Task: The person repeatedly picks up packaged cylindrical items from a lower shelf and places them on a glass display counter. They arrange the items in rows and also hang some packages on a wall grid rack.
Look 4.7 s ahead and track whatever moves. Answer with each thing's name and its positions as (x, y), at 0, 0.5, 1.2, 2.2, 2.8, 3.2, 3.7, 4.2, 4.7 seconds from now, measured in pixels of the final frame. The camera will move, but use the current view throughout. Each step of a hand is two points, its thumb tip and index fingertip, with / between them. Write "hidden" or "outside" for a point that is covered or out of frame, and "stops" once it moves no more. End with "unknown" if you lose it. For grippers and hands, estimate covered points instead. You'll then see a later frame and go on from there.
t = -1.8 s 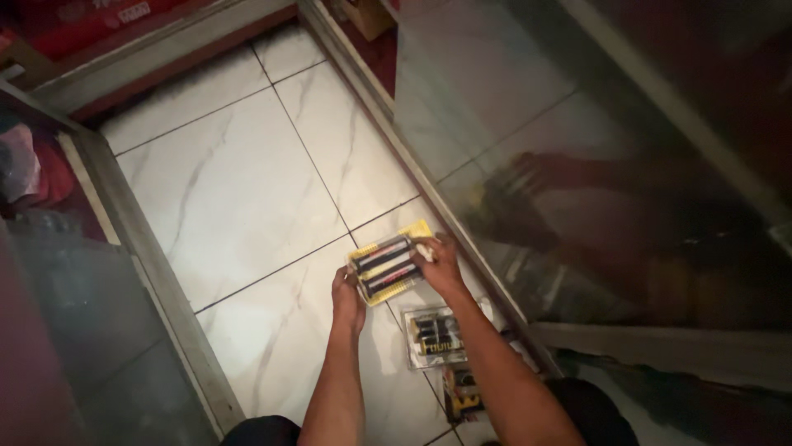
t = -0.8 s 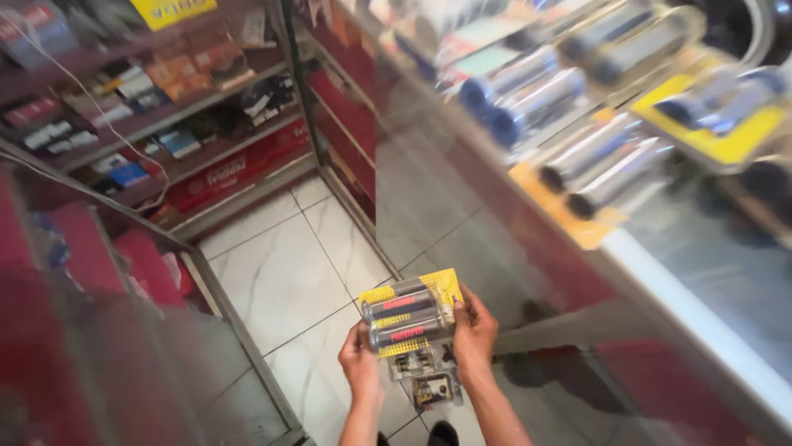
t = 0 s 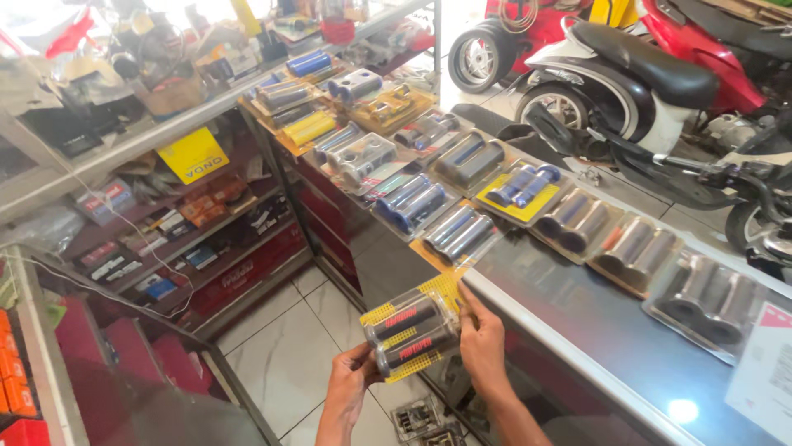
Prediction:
black and red grips on yellow card: (412, 331) (437, 270) (461, 231) (463, 238) stops
black and yellow grips in clear white pack: (416, 419) (416, 419) (416, 419) (416, 419) (416, 419) (416, 419) (416, 419) (432, 424) (419, 413)
left hand: (377, 352)/(386, 341) (403, 305)/(409, 309) (427, 249)/(433, 253) (424, 273)/(425, 276) (406, 351)/(402, 332) (409, 399)/(404, 375) (413, 420)/(407, 409) (424, 429)/(415, 432) (409, 412)/(408, 421)
right hand: (463, 308)/(460, 282) (487, 278)/(501, 255) (477, 251)/(493, 230) (474, 291)/(480, 288) (432, 356)/(435, 339) (442, 388)/(440, 369) (437, 409)/(434, 396) (439, 424)/(448, 398) (430, 410)/(431, 387)

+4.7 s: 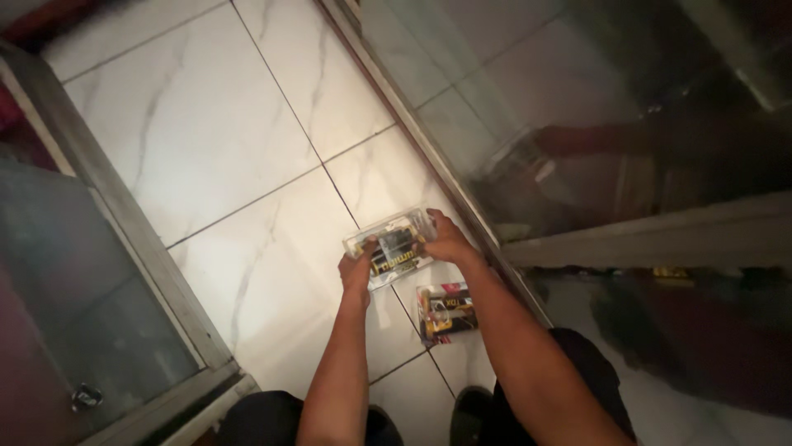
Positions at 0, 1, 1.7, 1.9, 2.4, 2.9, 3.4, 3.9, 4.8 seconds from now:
left hand: (373, 239)/(365, 249) outside/(334, 418) unknown

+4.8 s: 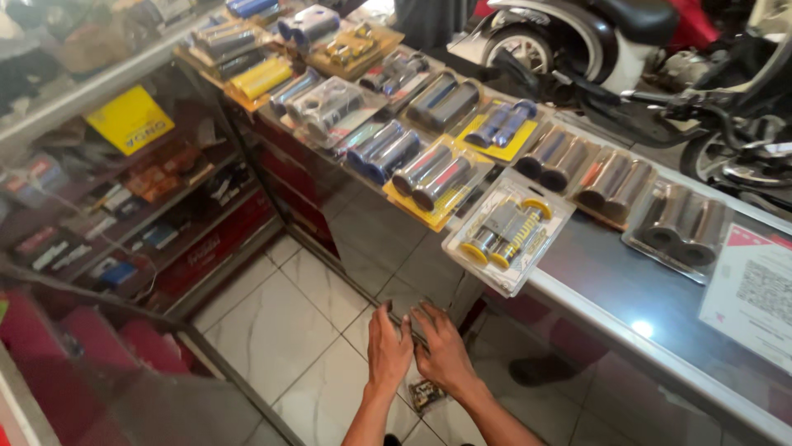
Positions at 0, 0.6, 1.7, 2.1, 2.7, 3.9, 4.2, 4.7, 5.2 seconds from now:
yellow grips in grey and red pack: (427, 394) (427, 394) (427, 394) (427, 378) (404, 362) (479, 384) (554, 329) (590, 274) (584, 264)
left hand: (406, 318)/(388, 302) (424, 361)/(413, 339) (440, 392)/(426, 367) (435, 399)/(424, 377) (391, 361)/(376, 353) (408, 365)/(426, 359) (479, 326)/(498, 322) (514, 270)/(520, 270) (526, 281)/(520, 281)
right hand: (420, 343)/(414, 309) (436, 359)/(430, 334) (435, 388)/(427, 366) (427, 381)/(437, 359) (418, 342)/(417, 329) (498, 329)/(494, 299) (605, 293)/(610, 274) (588, 316)/(625, 264) (582, 313)/(609, 269)

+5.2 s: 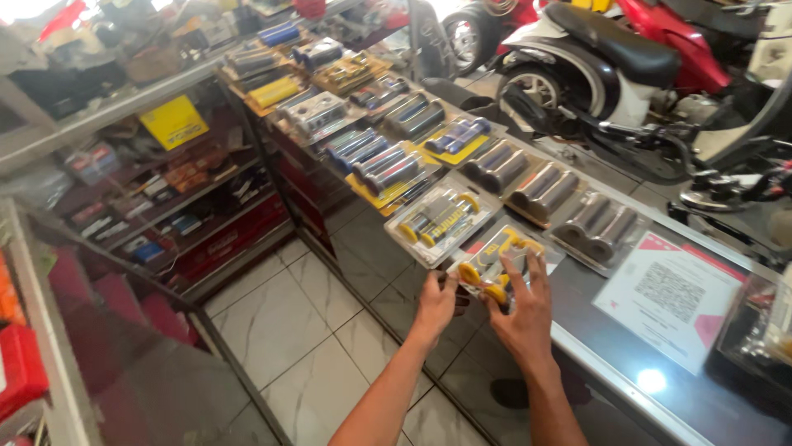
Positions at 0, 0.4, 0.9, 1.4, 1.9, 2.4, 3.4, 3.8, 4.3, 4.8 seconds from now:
yellow grips in grey and red pack: (505, 261) (491, 271) stops
blue grips on black and orange card: (278, 36) (278, 36) (278, 36) (278, 36) (278, 36) (278, 36) (300, 53) (276, 21) (241, 82) (197, 211)
left hand: (452, 273)/(453, 276) (402, 294)/(389, 294) (266, 235)/(256, 227) (228, 190)/(222, 181) (210, 92)/(206, 84) (216, 26)/(218, 22) (302, 50)/(299, 46) (250, 4)/(266, 9) (217, 54)/(235, 54) (191, 180)/(191, 188)
right hand: (483, 296)/(504, 256) (423, 298)/(428, 273) (286, 246)/(285, 218) (236, 198)/(239, 174) (214, 103)/(219, 86) (226, 75)/(233, 61) (289, 47)/(298, 53) (278, 25)/(294, 23) (239, 95)/(258, 90) (169, 231)/(183, 236)

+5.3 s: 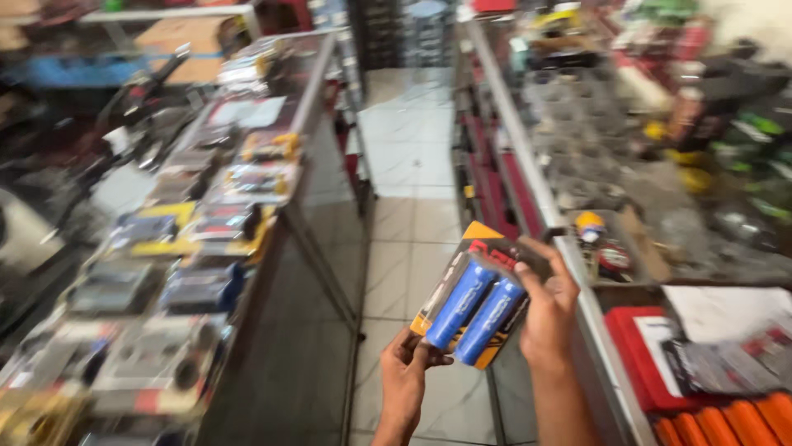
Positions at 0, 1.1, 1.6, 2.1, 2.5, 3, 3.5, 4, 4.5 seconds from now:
blue grips on black and orange card: (478, 297) (601, 324) hidden hidden hidden hidden hidden hidden hidden
left hand: (427, 335)/(439, 323) (555, 298)/(586, 280) unknown
right hand: (518, 264)/(524, 238) (660, 297)/(670, 301) unknown

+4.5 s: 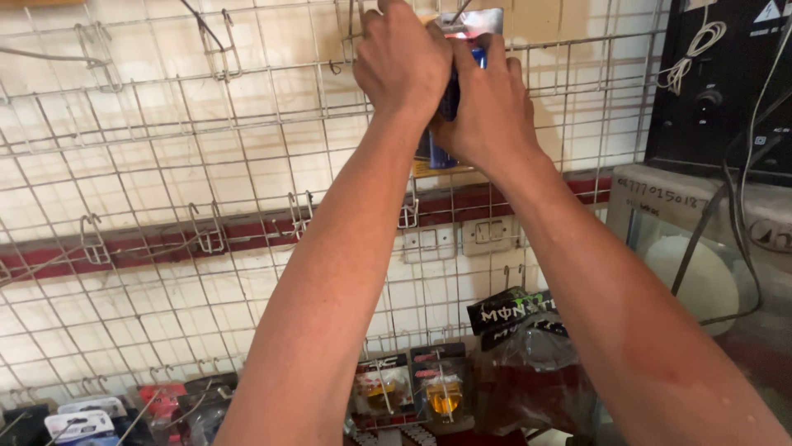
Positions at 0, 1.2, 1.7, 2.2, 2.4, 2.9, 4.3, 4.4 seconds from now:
left hand: (434, 27)/(393, 12) (195, 311)/(180, 293) unknown

